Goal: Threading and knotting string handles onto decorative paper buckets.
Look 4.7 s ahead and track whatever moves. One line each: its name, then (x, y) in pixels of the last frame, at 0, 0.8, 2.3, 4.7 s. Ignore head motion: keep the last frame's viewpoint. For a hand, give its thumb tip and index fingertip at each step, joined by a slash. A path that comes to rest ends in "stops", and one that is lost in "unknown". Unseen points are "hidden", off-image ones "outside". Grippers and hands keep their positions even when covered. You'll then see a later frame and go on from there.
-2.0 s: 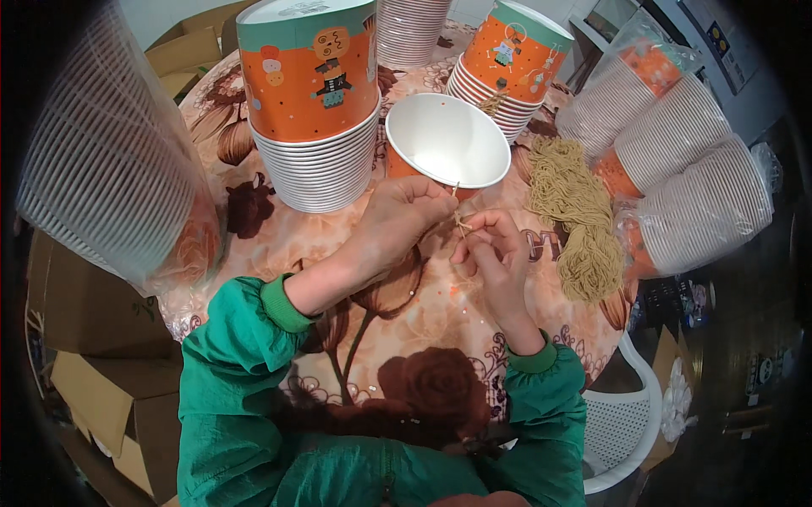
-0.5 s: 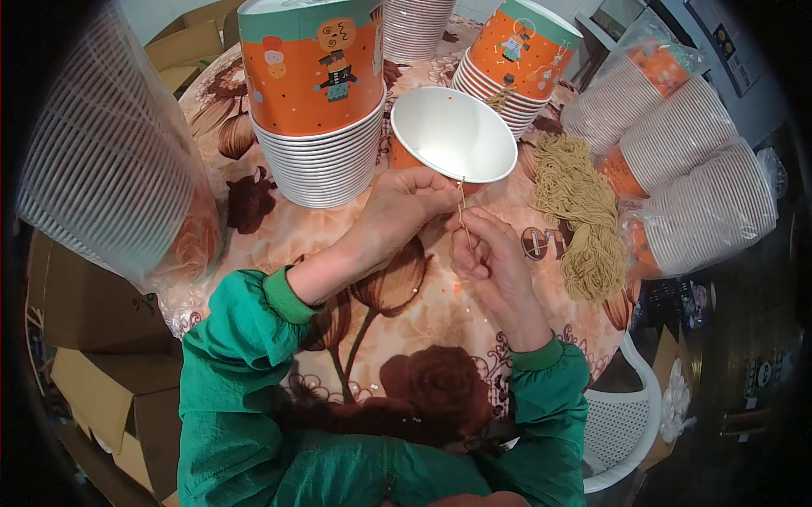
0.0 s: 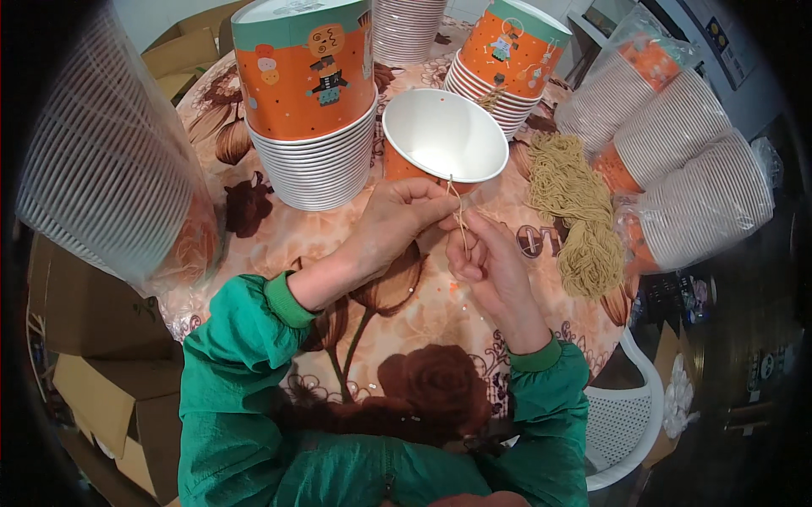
right hand: (475, 210)/(449, 222) (458, 223)/(439, 225) (466, 200)/(446, 210) (462, 239)/(462, 231)

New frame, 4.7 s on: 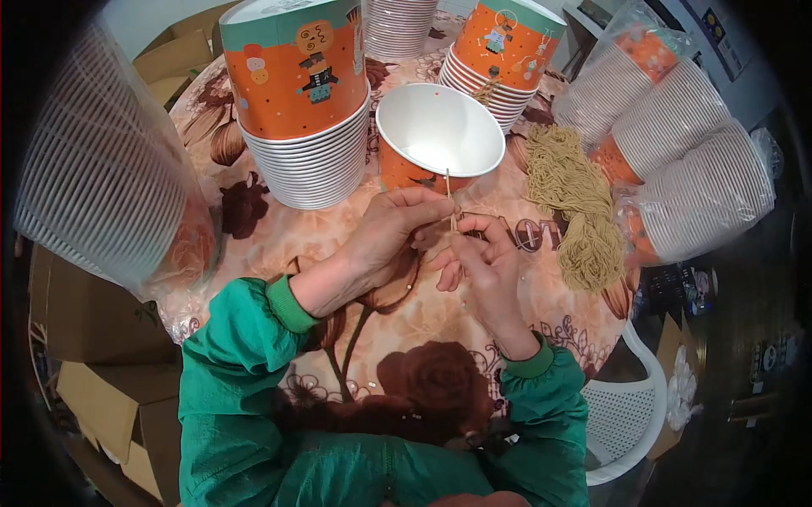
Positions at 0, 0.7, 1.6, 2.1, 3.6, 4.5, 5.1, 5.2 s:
orange paper bucket with white inside: (438, 138) (438, 138) (438, 138) (438, 138) (447, 139) (470, 168) (462, 166) (452, 164)
tan string handle: (452, 213) (453, 213) (450, 217) (455, 213) (429, 231) (461, 192) (458, 186) (443, 181)
left hand: (446, 206)/(453, 210) (448, 208)/(453, 214) (446, 203)/(448, 210) (454, 221)/(452, 226) (442, 213)/(450, 210) (438, 180)/(420, 185) (457, 213)/(460, 190) (469, 263)/(482, 228)
right hand: (459, 234)/(459, 226) (451, 235)/(452, 234) (453, 239)/(452, 243) (459, 237)/(455, 239) (411, 282)/(413, 277) (491, 231)/(490, 226) stops

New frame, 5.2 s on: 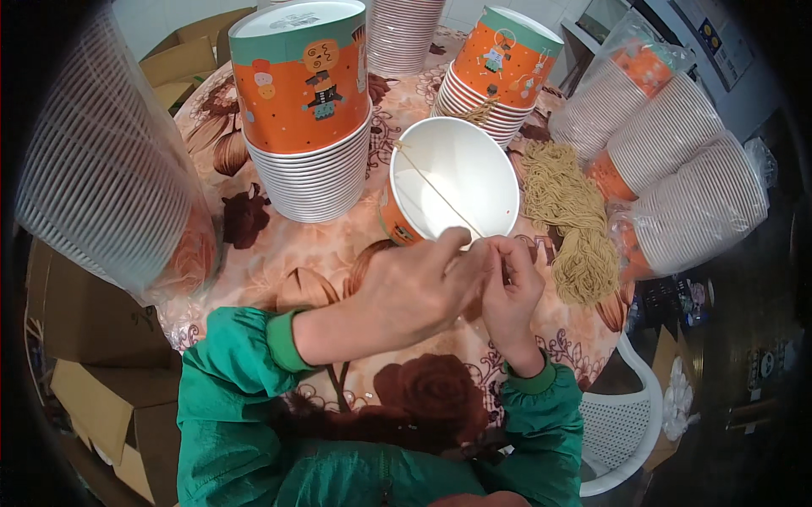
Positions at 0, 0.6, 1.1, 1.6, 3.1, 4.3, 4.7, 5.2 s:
tan string handle: (443, 198) (480, 174) (483, 177) (466, 185) (512, 186) (503, 179) stops
left hand: (466, 277)/(479, 244) (429, 210)/(425, 182) (448, 229)/(459, 209) (456, 247)/(450, 243) (444, 243)/(430, 255) (444, 259)/(438, 257) (441, 260)/(437, 258) (433, 215)/(435, 203)
right hand: (489, 246)/(487, 244) (501, 238)/(500, 227) (481, 242)/(477, 237) (432, 278)/(432, 265) (538, 220)/(536, 213) (455, 263)/(460, 242) (458, 263)/(458, 255) (475, 247)/(477, 247)

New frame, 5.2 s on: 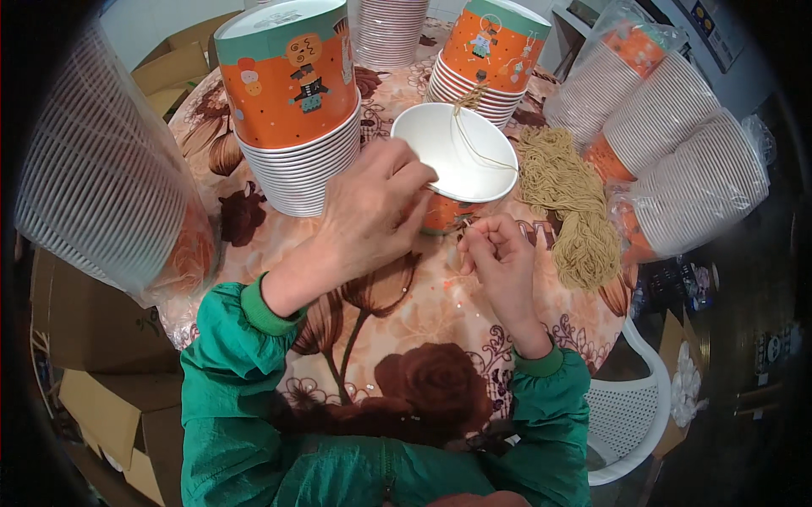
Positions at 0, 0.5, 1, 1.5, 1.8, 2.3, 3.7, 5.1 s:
orange paper bucket with white inside: (452, 162) (449, 163) (437, 164) (437, 167) (436, 167) (436, 169) (438, 163) (437, 169)
tan string handle: (494, 162) (489, 159) (473, 153) stops
left hand: (423, 202)/(424, 189) (434, 211)/(449, 193) (435, 225)/(458, 202) (439, 231)/(459, 209) (442, 233)/(460, 210) (450, 238)/(461, 216) (473, 229)/(488, 212) (447, 228)/(458, 211)
right hand: (469, 233)/(472, 232) (470, 227)/(473, 229) (470, 225)/(473, 229) (471, 226)/(472, 230) (473, 226)/(474, 233) (471, 229)/(474, 236) (494, 232)/(491, 237) (476, 228)/(477, 232)

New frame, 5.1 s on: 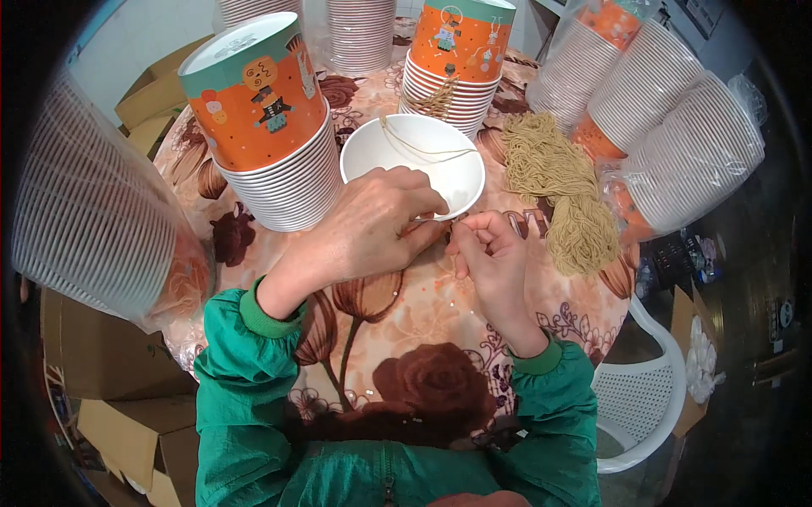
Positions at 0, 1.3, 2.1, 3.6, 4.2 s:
left hand: (427, 229)/(437, 210) (449, 217)/(445, 217) (441, 207)/(436, 207) (459, 215)/(457, 205) (434, 221)/(440, 205)
right hand: (459, 226)/(461, 230) (460, 222)/(457, 229) (460, 225)/(457, 221) (472, 230)/(482, 213) (461, 229)/(469, 228)

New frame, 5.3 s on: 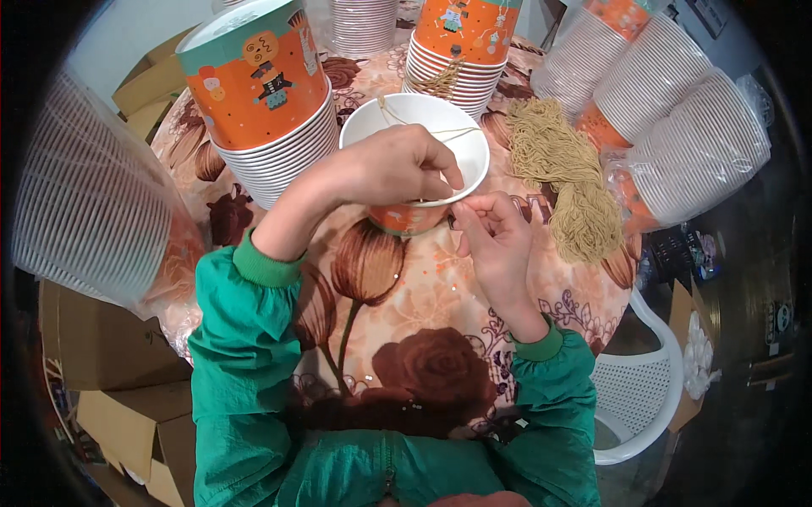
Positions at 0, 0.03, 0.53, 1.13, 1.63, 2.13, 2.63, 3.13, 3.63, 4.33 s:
orange paper bucket with white inside: (414, 161) (414, 161) (413, 162) (413, 152) (416, 138) (429, 133) (433, 134) stops
tan string handle: (452, 132) (452, 132) (457, 129) (455, 136) (472, 146) (470, 145) (468, 140) (463, 139) (469, 134) (469, 135)
left hand: (448, 188)/(454, 180) (449, 187)/(456, 180) (451, 197)/(445, 199) (440, 190)/(434, 188) (410, 166)/(411, 159) (396, 171)/(396, 166) (403, 216)/(399, 210) (418, 188)/(416, 194) (424, 184)/(422, 192) (422, 195)/(419, 197)
right hand: (460, 206)/(462, 210) (460, 206)/(461, 211) (460, 203)/(463, 208) (491, 196)/(496, 195) (468, 220)/(473, 217) (443, 230)/(453, 226) (436, 208)/(440, 210) (431, 208)/(438, 207) (430, 215)/(438, 212) (450, 210)/(455, 204)

